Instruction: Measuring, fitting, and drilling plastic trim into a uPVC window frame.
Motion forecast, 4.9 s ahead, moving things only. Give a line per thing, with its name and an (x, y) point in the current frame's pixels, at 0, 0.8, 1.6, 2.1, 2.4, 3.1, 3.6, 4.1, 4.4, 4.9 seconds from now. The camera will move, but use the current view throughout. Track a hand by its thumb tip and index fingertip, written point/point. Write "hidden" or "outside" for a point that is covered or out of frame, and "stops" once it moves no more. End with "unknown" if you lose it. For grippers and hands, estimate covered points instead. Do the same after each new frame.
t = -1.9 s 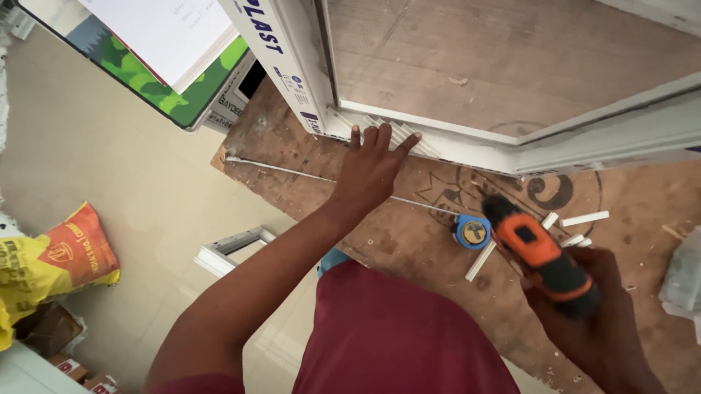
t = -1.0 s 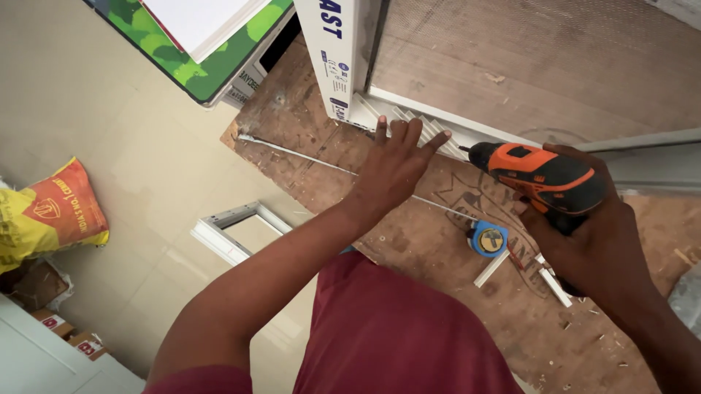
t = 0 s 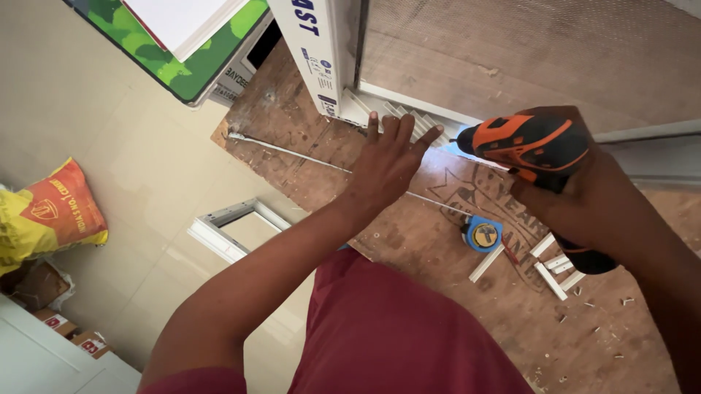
orange and black cordless drill: (529, 143) (516, 148) (516, 149) (587, 229) (569, 306) (525, 314) stops
left hand: (408, 154)/(436, 124) (405, 154)/(435, 125) (405, 155)/(437, 125) (408, 157)/(441, 125) (405, 159)/(441, 126) (409, 162)/(445, 127) (405, 164)/(437, 127) (404, 160)/(439, 127) (405, 172)/(439, 143) (457, 229)/(494, 211)
right hand: (517, 189)/(516, 141) (507, 187)/(509, 126) (507, 192)/(508, 127) (590, 267)/(605, 201) (556, 336)/(595, 297) (621, 346)/(634, 336) (629, 302)/(633, 307) (614, 275)/(617, 269) (614, 267)/(618, 264) (611, 270)/(612, 261)

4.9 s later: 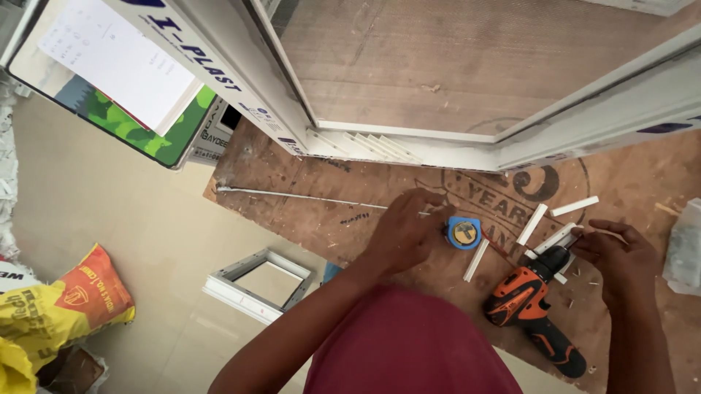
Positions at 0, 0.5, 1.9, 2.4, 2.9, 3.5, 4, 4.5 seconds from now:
orange and black cordless drill: (526, 295) (524, 295) (447, 166) (428, 149) (405, 129) (406, 126) (399, 129) (397, 135)
small metal screw: (576, 233) hidden (380, 146) (375, 144) hidden hidden hidden hidden
left hand: (427, 231)/(453, 206) (416, 221)/(438, 199) (368, 171)/(377, 142) (370, 170)/(376, 142) (367, 170)/(375, 142) stops
right hand: (594, 233)/(595, 224) (531, 326)/(560, 282) (446, 201)/(457, 170) (422, 179)/(451, 155) (404, 163)/(437, 129) (403, 162)/(438, 124) (395, 163)/(431, 131) (402, 167)/(430, 129)

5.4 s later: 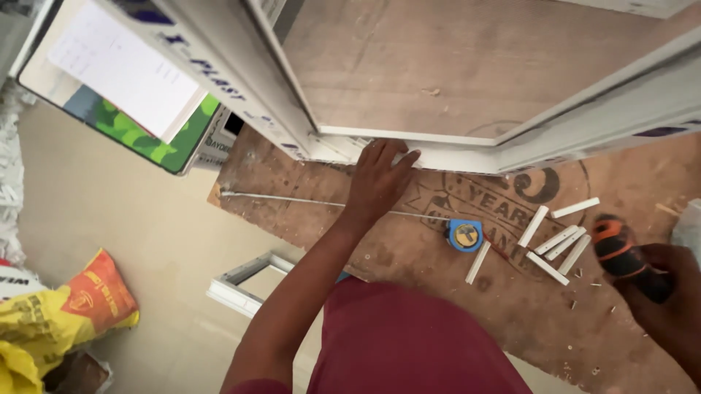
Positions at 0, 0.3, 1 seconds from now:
orange and black cordless drill: (627, 257) (637, 247) (655, 256)
right hand: (611, 280)/(639, 262) (618, 271)/(657, 253) (555, 252)/(569, 224)

